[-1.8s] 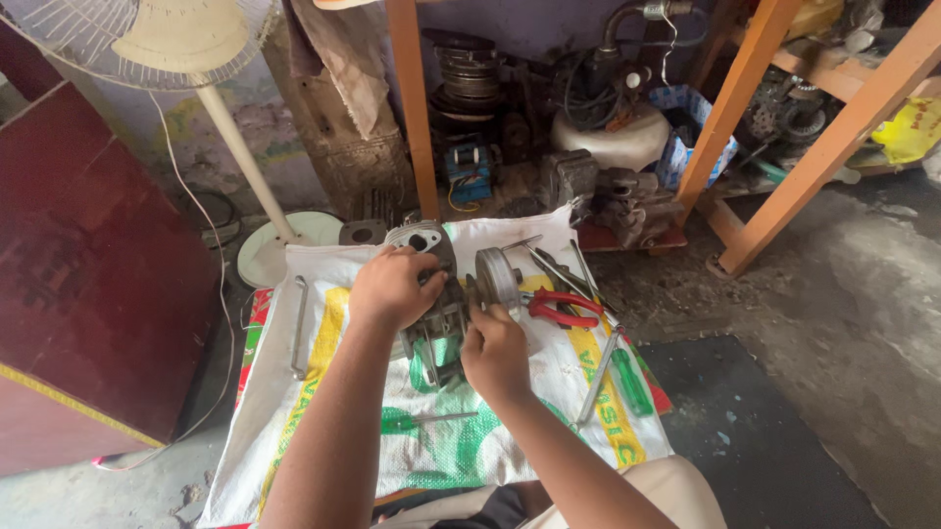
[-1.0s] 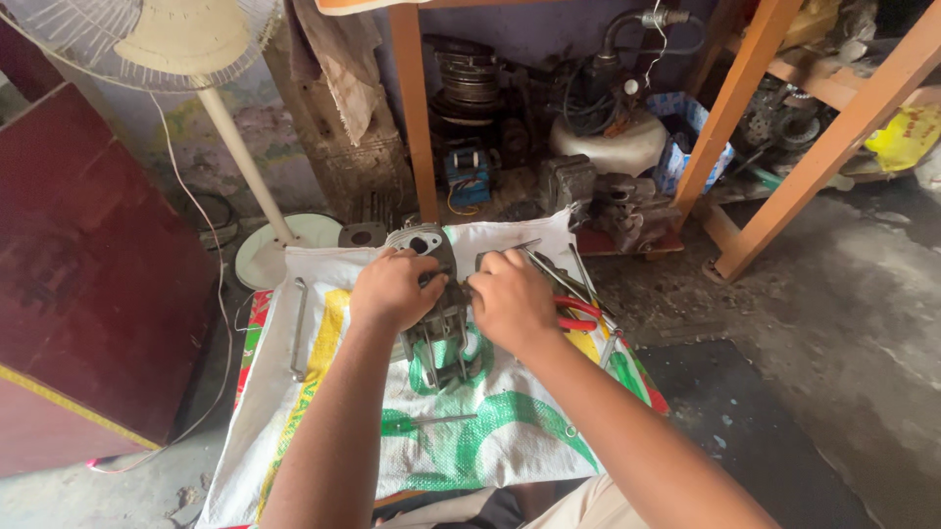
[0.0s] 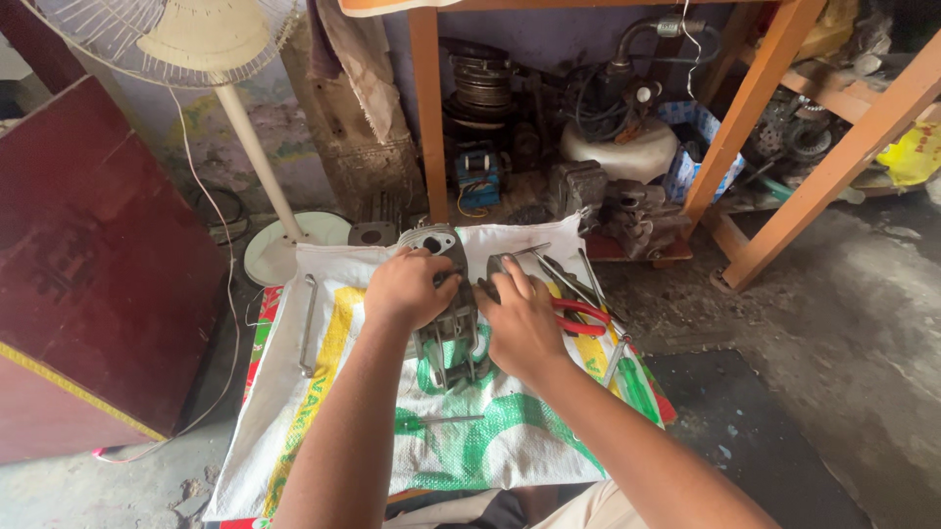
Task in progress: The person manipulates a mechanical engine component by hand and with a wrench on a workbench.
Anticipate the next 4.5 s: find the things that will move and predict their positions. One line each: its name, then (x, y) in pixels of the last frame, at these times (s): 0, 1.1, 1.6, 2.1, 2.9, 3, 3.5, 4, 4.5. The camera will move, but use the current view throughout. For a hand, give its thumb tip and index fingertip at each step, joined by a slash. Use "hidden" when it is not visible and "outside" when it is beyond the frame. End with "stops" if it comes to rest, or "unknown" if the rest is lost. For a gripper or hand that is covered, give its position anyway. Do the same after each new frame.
right hand: (504, 321)/(476, 292) (492, 307)/(480, 282) (494, 309)/(487, 299) (497, 314)/(480, 288) (496, 322)/(482, 285) (495, 321)/(489, 300) (493, 324)/(482, 294) (492, 316)/(478, 288) (495, 325)/(478, 292)

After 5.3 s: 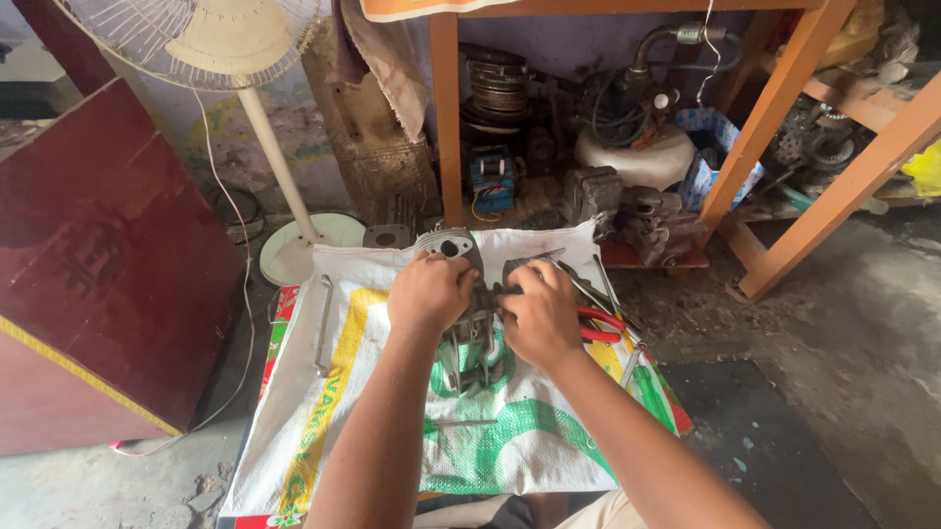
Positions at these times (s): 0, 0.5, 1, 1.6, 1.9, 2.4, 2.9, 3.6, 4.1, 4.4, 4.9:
left hand: (472, 273)/(465, 274) (473, 273)/(462, 273) (473, 273)/(463, 276) (473, 275)/(461, 277) (475, 280)/(464, 277) (478, 287)/(464, 279) (477, 290)/(464, 276) stops
right hand: (510, 313)/(499, 306) (504, 272)/(497, 266) (499, 273)/(500, 268) (507, 271)/(505, 266) (508, 272)/(504, 270) (509, 277)/(506, 274) (504, 275)/(501, 269) (500, 253)/(505, 252) (506, 253)/(511, 256) (508, 257)/(510, 255) (512, 267)/(513, 264)

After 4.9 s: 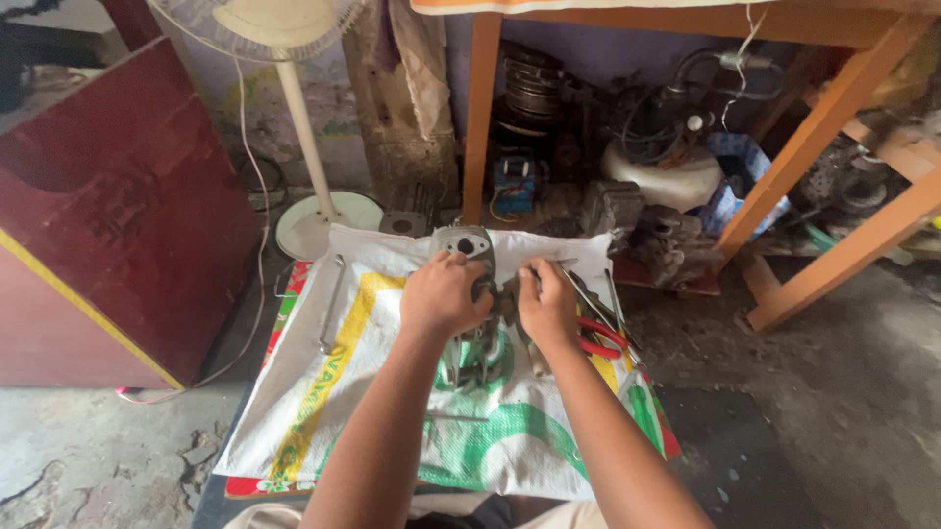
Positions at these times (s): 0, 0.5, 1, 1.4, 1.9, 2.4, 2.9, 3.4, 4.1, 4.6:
right hand: (526, 272)/(527, 269) (518, 278)/(516, 273) (521, 313)/(518, 307) (518, 350)/(518, 293) (520, 334)/(515, 294) (528, 312)/(521, 298) (530, 299)/(521, 277) (530, 294)/(527, 296) (523, 336)/(516, 298) (517, 349)/(484, 279)

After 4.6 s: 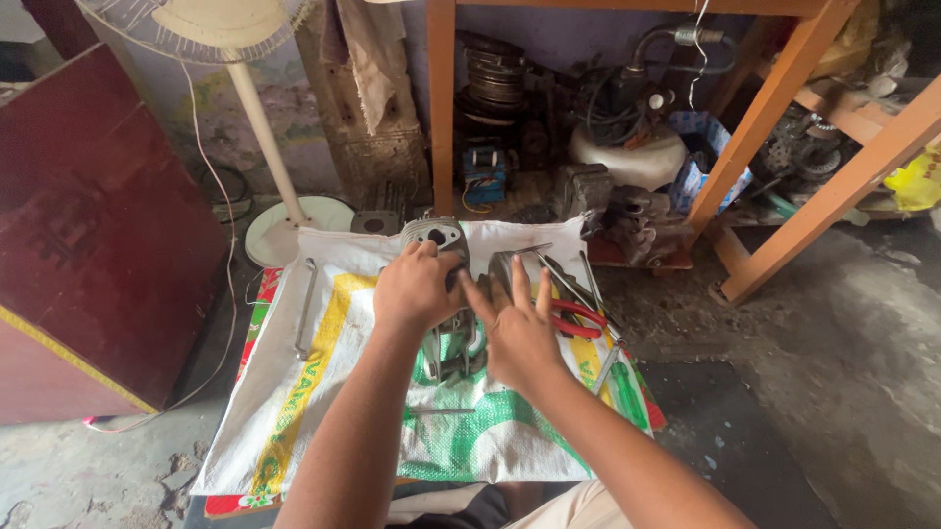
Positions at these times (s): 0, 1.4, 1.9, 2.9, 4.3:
right hand: (499, 337)/(461, 270) (487, 282)/(472, 248) (489, 264)/(481, 255) (484, 258)/(478, 249) (493, 327)/(504, 289)

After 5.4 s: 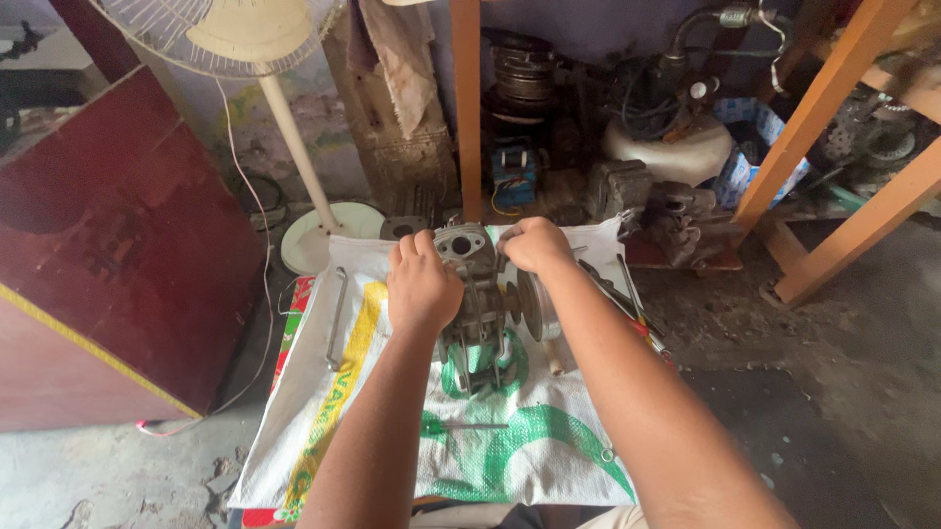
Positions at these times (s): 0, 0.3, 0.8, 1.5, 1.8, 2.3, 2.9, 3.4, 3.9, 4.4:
small flat metal tool: (509, 235) (504, 240) (485, 243) (488, 252) (491, 246) (511, 241) (488, 252) (518, 224) (488, 236) (477, 243)
left hand: (448, 266)/(430, 240) (447, 270)/(426, 252) (448, 260)/(432, 254) (450, 264)/(436, 247) (450, 264)/(438, 248) (449, 266)/(435, 250) (478, 274)/(470, 253) (441, 261)/(432, 218) (450, 266)/(439, 242) (449, 267)/(443, 242)
right hand: (498, 247)/(503, 241) (500, 253)/(497, 231) (477, 252)/(477, 244) (490, 259)/(490, 248) (493, 246)/(494, 240) (505, 245)/(511, 242) (490, 254)/(487, 242) (530, 222)/(525, 214) (508, 234)/(504, 228) (486, 259)/(474, 253)

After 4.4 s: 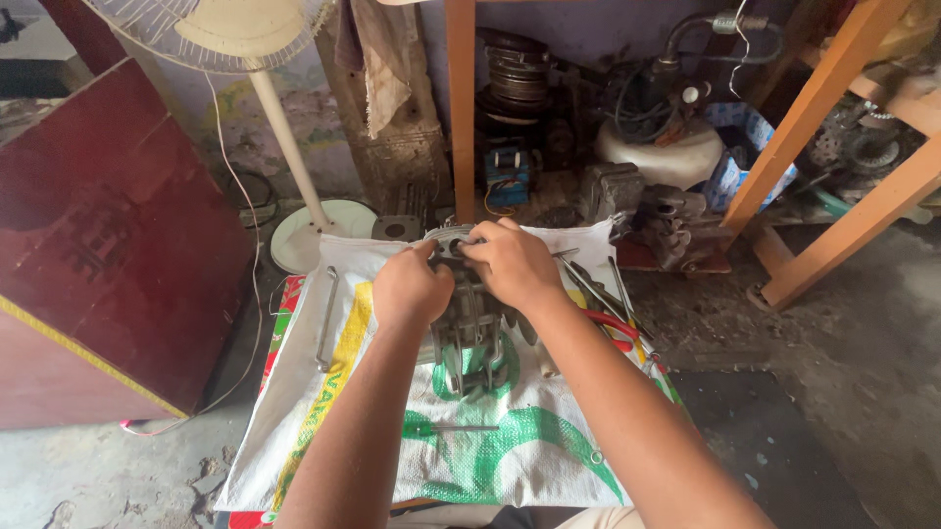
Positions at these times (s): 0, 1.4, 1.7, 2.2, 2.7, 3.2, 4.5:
right hand: (476, 260)/(464, 254) (473, 252)/(478, 250) (472, 244)/(465, 241) (468, 259)/(455, 252) (472, 257)/(458, 255) (468, 254)/(459, 250) (483, 243)/(476, 239)

